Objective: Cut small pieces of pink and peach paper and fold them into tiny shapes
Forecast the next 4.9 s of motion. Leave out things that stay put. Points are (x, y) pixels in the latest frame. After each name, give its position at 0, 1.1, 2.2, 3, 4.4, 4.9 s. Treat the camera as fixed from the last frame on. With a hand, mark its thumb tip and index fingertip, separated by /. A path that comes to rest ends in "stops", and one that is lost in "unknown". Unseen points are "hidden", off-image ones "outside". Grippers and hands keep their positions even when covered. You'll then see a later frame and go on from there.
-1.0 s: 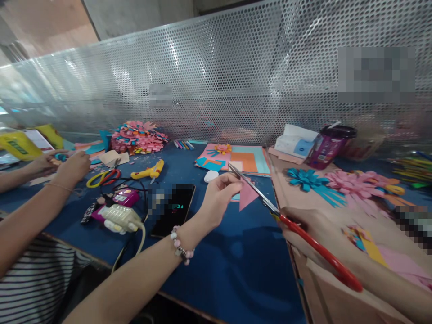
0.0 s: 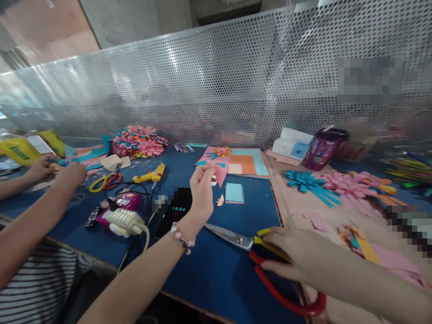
small piece of pink paper: (219, 175) (228, 179) (229, 178) (230, 177) (237, 180) (235, 180)
left hand: (214, 170)/(215, 174) (225, 174)/(226, 176) (230, 179)/(229, 174) (230, 178)/(227, 176) (232, 184)/(238, 178) (231, 186)/(240, 179)

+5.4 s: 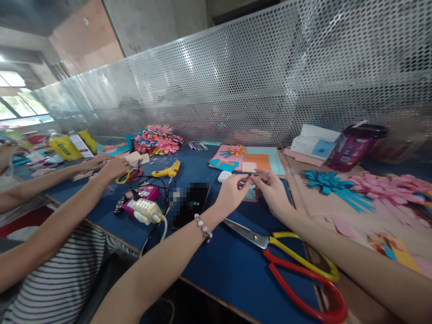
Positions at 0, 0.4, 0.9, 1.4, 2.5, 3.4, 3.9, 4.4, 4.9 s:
left hand: (250, 183)/(252, 176) (243, 178)/(247, 176) (244, 180)/(246, 177) (246, 181)/(245, 179) (251, 181)/(246, 174) (248, 179)/(247, 178) stops
right hand: (254, 176)/(256, 172) (254, 177)/(255, 172) (252, 180)/(252, 179) (255, 186)/(252, 179) (252, 177)/(249, 180) (252, 177)/(250, 183) stops

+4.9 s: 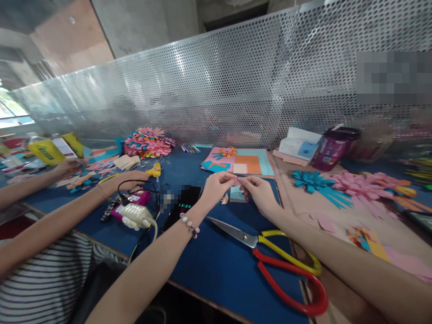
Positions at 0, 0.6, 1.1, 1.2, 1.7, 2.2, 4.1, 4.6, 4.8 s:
right hand: (241, 178)/(242, 186) (236, 182)/(237, 191) (237, 181)/(239, 191) (237, 181)/(239, 191) (236, 182)/(234, 187) (235, 185)/(233, 191) unknown

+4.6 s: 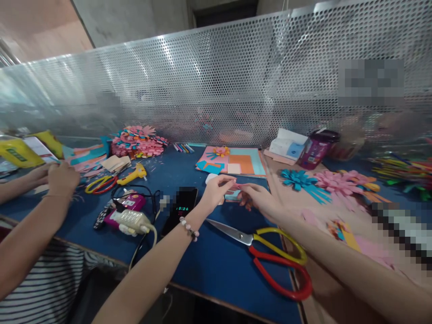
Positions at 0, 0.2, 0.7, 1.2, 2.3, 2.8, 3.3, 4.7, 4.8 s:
right hand: (240, 186)/(240, 191) (240, 187)/(239, 193) (239, 189)/(240, 197) (243, 188)/(242, 199) (244, 189)/(243, 178) (245, 187)/(244, 187) (245, 187)/(245, 188) (241, 191)/(239, 194) (241, 191)/(239, 194)

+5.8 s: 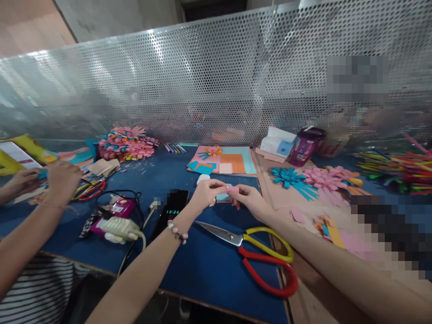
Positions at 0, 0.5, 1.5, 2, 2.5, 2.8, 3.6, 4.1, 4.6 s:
left hand: (228, 188)/(228, 189) (230, 189)/(229, 190) (229, 188)/(228, 187) (228, 188)/(229, 186) (229, 190)/(230, 188) (227, 185)/(226, 186) (226, 181)/(226, 182) (228, 185)/(228, 177) (229, 186)/(227, 183)
right hand: (231, 191)/(231, 197) (228, 195)/(228, 199) (234, 186)/(231, 189) (234, 187)/(230, 189) (235, 186)/(232, 193) (232, 189)/(232, 194) (233, 193)/(224, 187) (233, 189)/(230, 189) (233, 190)/(231, 190)

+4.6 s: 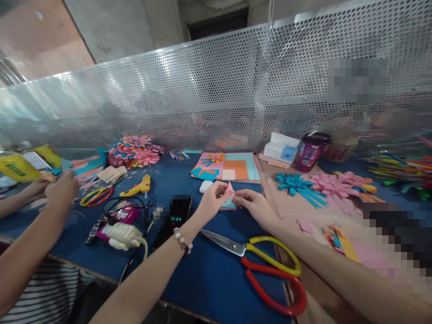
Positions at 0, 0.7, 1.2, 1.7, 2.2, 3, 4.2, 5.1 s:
left hand: (231, 193)/(229, 190) (234, 198)/(235, 192) (235, 198)/(235, 193) (234, 197)/(235, 193) (233, 196)/(235, 193) (233, 197)/(236, 194) (232, 198)/(233, 188) (234, 202)/(234, 190)
right hand: (235, 197)/(233, 197) (238, 194)/(235, 197) (237, 196)/(236, 198) (238, 195)/(236, 198) (238, 195)/(235, 198) (239, 196)/(236, 197) (236, 197)/(240, 207) (236, 198)/(236, 199)

